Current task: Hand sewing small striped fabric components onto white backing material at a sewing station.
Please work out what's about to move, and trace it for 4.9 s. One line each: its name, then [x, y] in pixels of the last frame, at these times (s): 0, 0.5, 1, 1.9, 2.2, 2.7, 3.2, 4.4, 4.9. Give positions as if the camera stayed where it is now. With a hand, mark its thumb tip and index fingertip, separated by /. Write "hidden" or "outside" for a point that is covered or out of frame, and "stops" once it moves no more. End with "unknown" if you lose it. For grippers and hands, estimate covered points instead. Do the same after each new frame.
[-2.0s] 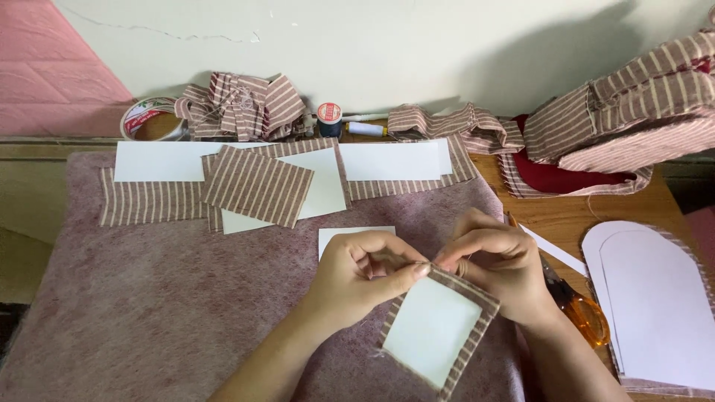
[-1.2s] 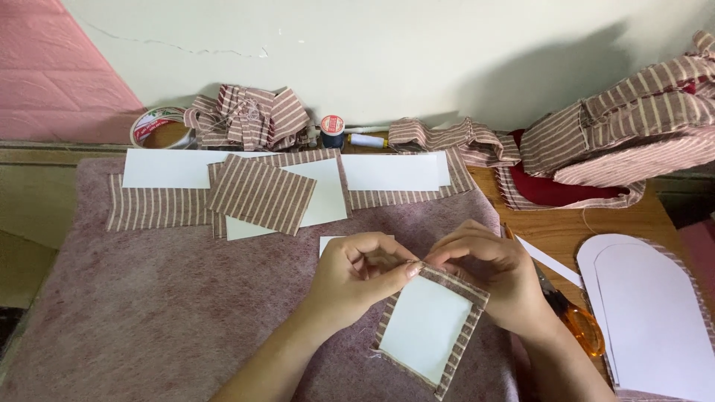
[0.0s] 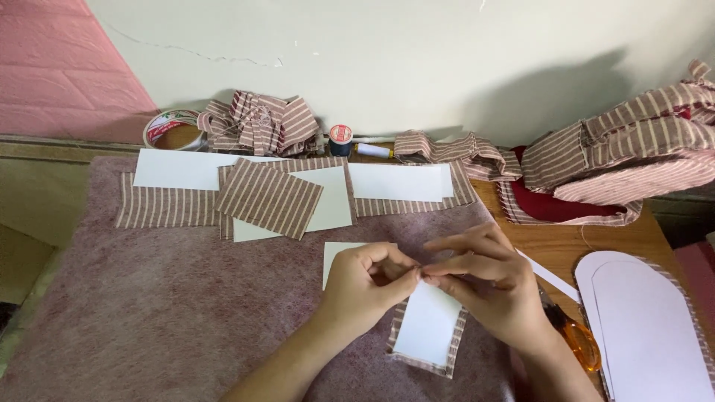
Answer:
small striped fabric piece hemmed around white backing: [429, 320] [433, 329] [419, 265] [402, 241] [388, 232] [392, 249] [413, 275] [423, 256] [416, 253]
sewing needle with white thread: [422, 275] [426, 277] [629, 210] hidden hidden hidden [424, 259] [421, 254] [422, 252]
left hand: [422, 277]/[421, 275] [424, 280]/[425, 277] [399, 246]/[400, 241] [385, 242]/[382, 235] [367, 224]/[360, 218] [365, 220]/[364, 213] [409, 252]/[408, 239] [409, 256]/[416, 251] [404, 253]/[405, 242]
right hand: [428, 283]/[426, 271] [436, 271]/[433, 278] [621, 211]/[627, 218] outside/[709, 261] outside [646, 222]/[653, 229] [430, 281]/[429, 275] [430, 276]/[423, 270] [426, 275]/[419, 273]

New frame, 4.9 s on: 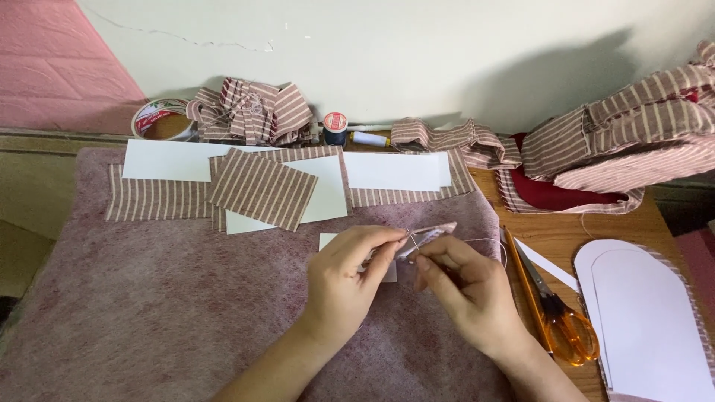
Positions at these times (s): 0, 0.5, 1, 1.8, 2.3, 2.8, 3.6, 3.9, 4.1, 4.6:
small striped fabric piece hemmed around white backing: [409, 245] [384, 222] [350, 196] [436, 325] [434, 330] [453, 339] [434, 349] [420, 270] [396, 236] [402, 231]
sewing needle with white thread: [416, 243] [411, 261] [318, 273] [437, 264] [437, 250] [475, 228] [533, 195] hidden hidden hidden
left hand: [396, 245]/[398, 233] [356, 213]/[356, 205] [309, 184]/[308, 177] [426, 285]/[428, 273] [427, 292]/[428, 285] [424, 305]/[426, 299] [437, 342]/[449, 282] [407, 255]/[399, 249] [374, 222]/[365, 224] [384, 231]/[374, 233]
right hand: [419, 267]/[412, 265] [416, 287]/[407, 280] [452, 273]/[443, 253] [444, 256]/[443, 265] [445, 254]/[438, 260] [624, 209]/[640, 210] [518, 197]/[528, 221] [515, 213]/[539, 225] [441, 256]/[459, 242] [439, 249]/[449, 238]

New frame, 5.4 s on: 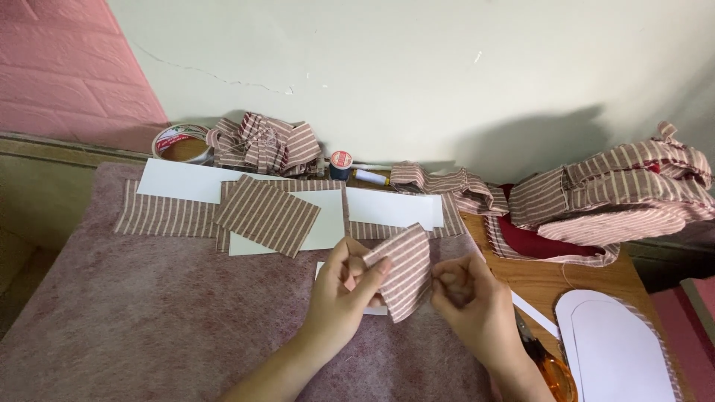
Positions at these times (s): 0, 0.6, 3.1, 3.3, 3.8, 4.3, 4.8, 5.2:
small striped fabric piece hemmed around white backing: [399, 271] [396, 308] [393, 279] [395, 278] [389, 288] [389, 339] [370, 290] [385, 324]
left hand: [382, 270]/[375, 269] [395, 282]/[407, 283] unknown
right hand: [432, 292]/[438, 277] [424, 297]/[448, 282] [424, 282]/[461, 279] [429, 283]/[467, 281] [430, 293]/[464, 286] [419, 318]/[453, 305] [485, 263]/[498, 277] [525, 245]/[549, 261]

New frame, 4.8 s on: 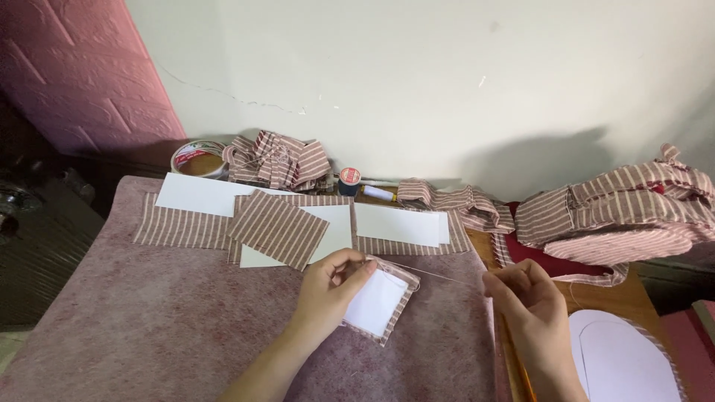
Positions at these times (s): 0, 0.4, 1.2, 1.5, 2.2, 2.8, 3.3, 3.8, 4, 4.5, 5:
small striped fabric piece hemmed around white backing: [377, 301] [391, 336] [401, 357] [402, 359] [398, 366] [408, 335] [402, 326] [395, 316] [396, 316] stops
sewing needle with white thread: hidden hidden hidden hidden hidden hidden hidden [429, 292] [421, 299] stops
left hand: [373, 269]/[374, 268] [391, 297]/[389, 291] [410, 320]/[411, 321] [408, 320]/[412, 317] [417, 328]/[408, 312] [387, 283]/[418, 297] [408, 308]/[411, 295] [404, 300]/[408, 281] stops
right hand: [489, 277]/[502, 292] [528, 261]/[552, 277] [456, 288]/[470, 296] [475, 274]/[475, 280] [425, 324]/[446, 311] [442, 314]/[470, 302] [462, 300]/[476, 303] [440, 309]/[437, 302] [429, 317]/[428, 307] [428, 317]/[424, 307] [428, 317]/[422, 307]

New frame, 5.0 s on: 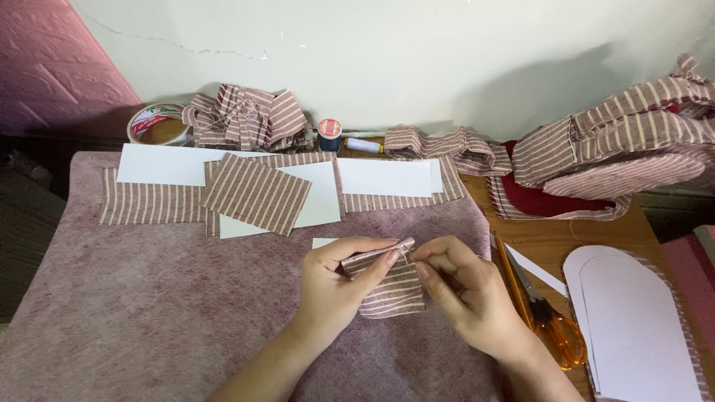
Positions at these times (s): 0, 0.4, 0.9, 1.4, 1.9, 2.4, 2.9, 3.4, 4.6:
small striped fabric piece hemmed around white backing: [387, 280] [385, 281] [388, 280] [386, 252] [337, 218] [376, 247] [412, 286] [378, 311] [379, 323]
sewing needle with white thread: [406, 256] [405, 256] [409, 262] [399, 247] [391, 267] [418, 245] [444, 225] [614, 202] hidden
left hand: [396, 261]/[397, 242] [394, 263]/[395, 248] [398, 268]/[401, 260] [389, 258]/[389, 246] [337, 218]/[341, 213] [361, 243]/[366, 242] [414, 286]/[421, 282] [392, 274]/[393, 260] [397, 283]/[396, 265]
right hand: [419, 272]/[412, 263] [417, 276]/[412, 267] [415, 279]/[414, 272] [407, 275]/[402, 272] [398, 305]/[391, 297] [459, 245]/[453, 239] [446, 253]/[439, 255] [596, 206]/[594, 223] [542, 196]/[567, 216]

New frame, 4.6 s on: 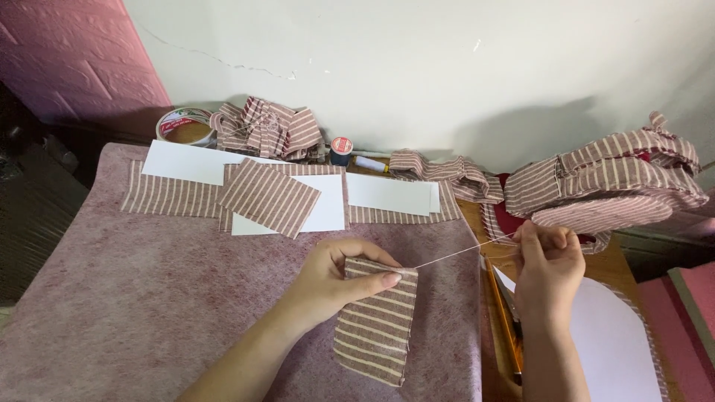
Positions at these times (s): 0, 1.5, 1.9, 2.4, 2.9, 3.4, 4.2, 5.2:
small striped fabric piece hemmed around white backing: [377, 322] [382, 270] [387, 283] [391, 287] [391, 284] [389, 278] [385, 300] [389, 290]
left hand: [396, 286]/[396, 271] [387, 258]/[392, 238] [398, 273]/[405, 250] [399, 275]/[408, 262] [400, 272]/[411, 261] [396, 269]/[400, 244] [398, 274]/[401, 265] [398, 269]/[406, 259]
right hand: [530, 224]/[550, 243] [456, 270]/[459, 249] [437, 271]/[473, 263] [441, 270]/[475, 267] [437, 265]/[476, 260] [436, 265]/[471, 264] [414, 283]/[433, 275] [424, 273]/[453, 275]

